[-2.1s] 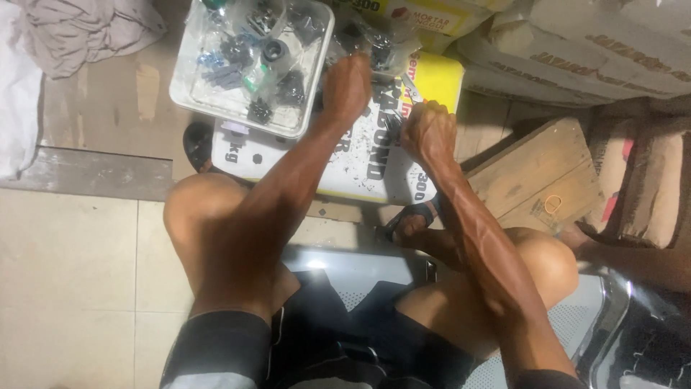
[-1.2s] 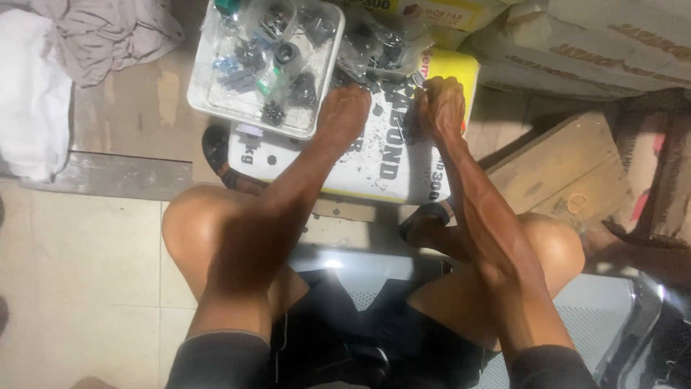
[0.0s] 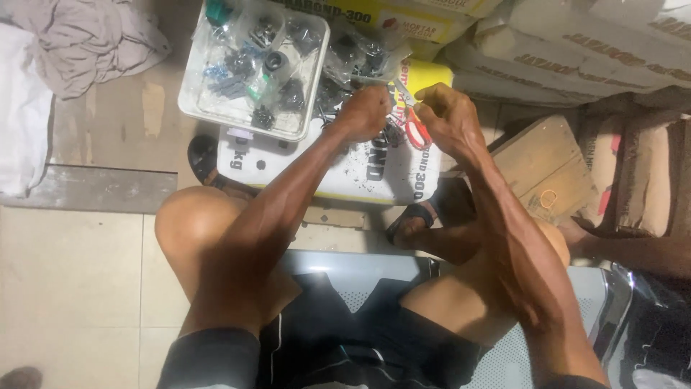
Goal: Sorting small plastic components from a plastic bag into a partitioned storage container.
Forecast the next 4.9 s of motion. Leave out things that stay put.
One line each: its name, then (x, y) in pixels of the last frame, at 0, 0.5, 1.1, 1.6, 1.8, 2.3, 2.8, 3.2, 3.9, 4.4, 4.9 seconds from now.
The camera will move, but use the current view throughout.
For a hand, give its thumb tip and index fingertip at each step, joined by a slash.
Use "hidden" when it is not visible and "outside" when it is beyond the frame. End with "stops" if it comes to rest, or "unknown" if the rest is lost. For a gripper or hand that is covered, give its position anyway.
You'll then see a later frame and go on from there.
small metal pin: (411, 105) (394, 101) hidden hidden hidden hidden hidden hidden hidden hidden hidden
left hand: (383, 112)/(385, 118) (385, 105)/(391, 111) (382, 80)/(380, 91) (345, 128)/(346, 130) (347, 127)/(348, 131) (384, 92)/(388, 88) (381, 89)/(385, 98) (390, 81)/(385, 78) (370, 79)/(372, 83) (343, 114)/(341, 118) (345, 110)/(345, 115)
right hand: (420, 110)/(415, 99) (394, 106)/(400, 107) (406, 111)/(400, 110) (408, 135)/(404, 133) (414, 134)/(410, 134) (404, 102)/(405, 93) (404, 101)/(412, 96) (405, 91)/(406, 92) (417, 134)/(404, 131) (408, 138)/(404, 136) (424, 111)/(423, 112)

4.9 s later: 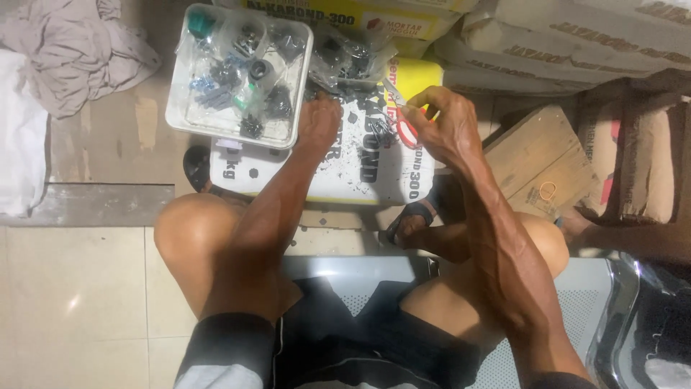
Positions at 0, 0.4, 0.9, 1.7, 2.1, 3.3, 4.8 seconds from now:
small metal pin: (397, 109) (384, 115) (369, 98) (387, 90) hidden hidden hidden
small metal pin: hidden hidden hidden hidden hidden (389, 125) (382, 96)
left hand: (331, 112)/(332, 117) (329, 110)/(330, 114) (359, 107)/(363, 105) (378, 80)/(371, 85) (373, 89)/(373, 94) (349, 121)/(345, 116) (380, 94)/(373, 97)
right hand: (407, 109)/(406, 109) (389, 116)/(386, 117) (384, 103)/(376, 92) (392, 91)/(396, 93) (387, 114)/(384, 113) (397, 127)/(393, 122) (381, 95)/(391, 101)

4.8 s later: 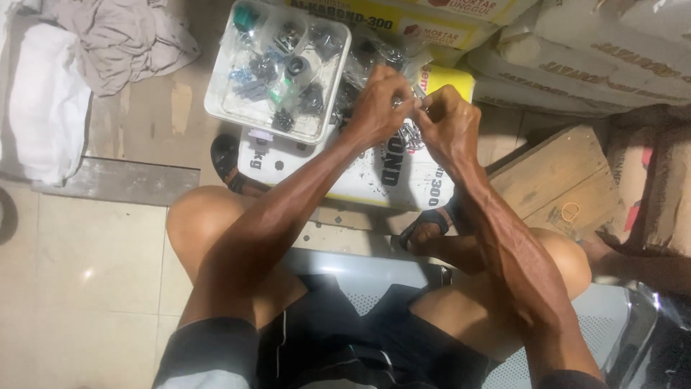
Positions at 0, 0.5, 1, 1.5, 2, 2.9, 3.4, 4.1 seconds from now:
small metal pin: hidden hidden hidden (436, 107) (442, 100) (419, 108) hidden hidden
left hand: (416, 100)/(408, 103) (385, 83)/(385, 99) (349, 133)/(350, 135) (442, 101)/(433, 108) (430, 99)/(425, 108) (414, 105)/(410, 115) (382, 87)/(384, 84) (399, 117)/(402, 124)
right hand: (417, 101)/(427, 108) (410, 143)/(412, 142) (413, 141)/(411, 140) (439, 116)/(435, 99) (451, 104)/(456, 98) (415, 110)/(426, 113) (419, 142)/(417, 138) (430, 123)/(427, 113)

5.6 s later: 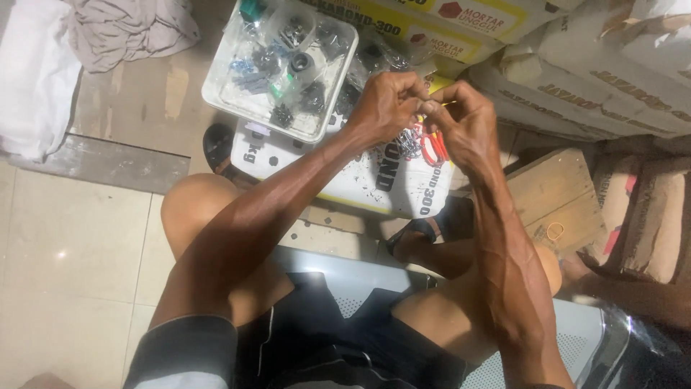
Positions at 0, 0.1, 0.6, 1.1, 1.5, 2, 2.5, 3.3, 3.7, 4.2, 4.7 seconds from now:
left hand: (428, 100)/(424, 104) (393, 107)/(395, 117) (392, 111)/(394, 114) (396, 96)/(396, 104) (401, 103)/(399, 106) (387, 106)/(390, 105) (381, 94)/(383, 100) (395, 94)/(398, 93) (395, 96)/(397, 95) (398, 104)/(400, 109) (371, 114)/(374, 115)
right hand: (425, 103)/(432, 107) (407, 113)/(412, 116) (396, 125)/(393, 132) (404, 131)/(405, 143) (401, 112)/(403, 111) (393, 118)/(385, 117) (386, 132)/(383, 132) (416, 112)/(415, 116) (406, 114)/(406, 121) (404, 112)/(404, 118) (381, 117)/(377, 117)

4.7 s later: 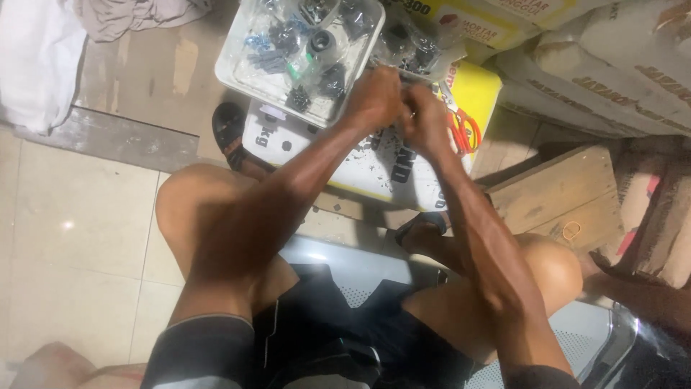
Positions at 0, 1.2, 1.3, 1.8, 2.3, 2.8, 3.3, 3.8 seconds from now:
left hand: (395, 101)/(398, 102) (406, 82)/(406, 96) (408, 80)/(408, 84) (406, 67)/(408, 79) (408, 71)/(407, 79) (433, 72)/(432, 72) (433, 68)/(433, 67) (426, 81)/(434, 87)
right hand: (406, 105)/(403, 105) (453, 121)/(445, 133) (449, 117)/(443, 133) (411, 99)/(403, 91) (403, 88)/(401, 100) (452, 74)/(450, 78) (445, 80)/(441, 75) (434, 94)/(432, 76)

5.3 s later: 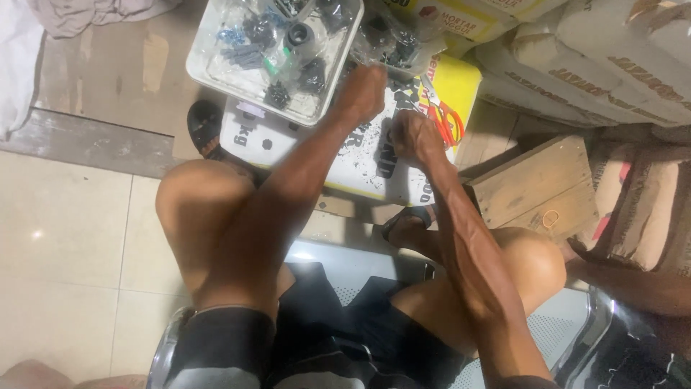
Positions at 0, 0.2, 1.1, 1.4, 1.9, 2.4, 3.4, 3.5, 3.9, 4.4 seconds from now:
small metal pin: hidden hidden (412, 103) (403, 99) (404, 96) (394, 104) hidden hidden hidden hidden
small metal pin: hidden hidden hidden hidden hidden hidden hidden (382, 137) (396, 129) (444, 126)
left hand: (376, 84)/(385, 89) (382, 91)/(385, 106) (394, 84)/(391, 79) (395, 81)/(394, 77) (398, 86)/(399, 91) (387, 103)/(394, 103) (369, 96)/(382, 98) (382, 80)/(379, 104) (382, 82)/(379, 92) (397, 100)/(402, 98)
right hand: (405, 134)/(399, 129) (414, 128)/(409, 128) (421, 110)/(415, 108) (414, 104)/(408, 105) (414, 101)/(413, 99) (400, 109)/(397, 109) (391, 137)/(386, 140) (391, 137)/(384, 137) (396, 132)/(396, 135) (454, 129)/(452, 121)

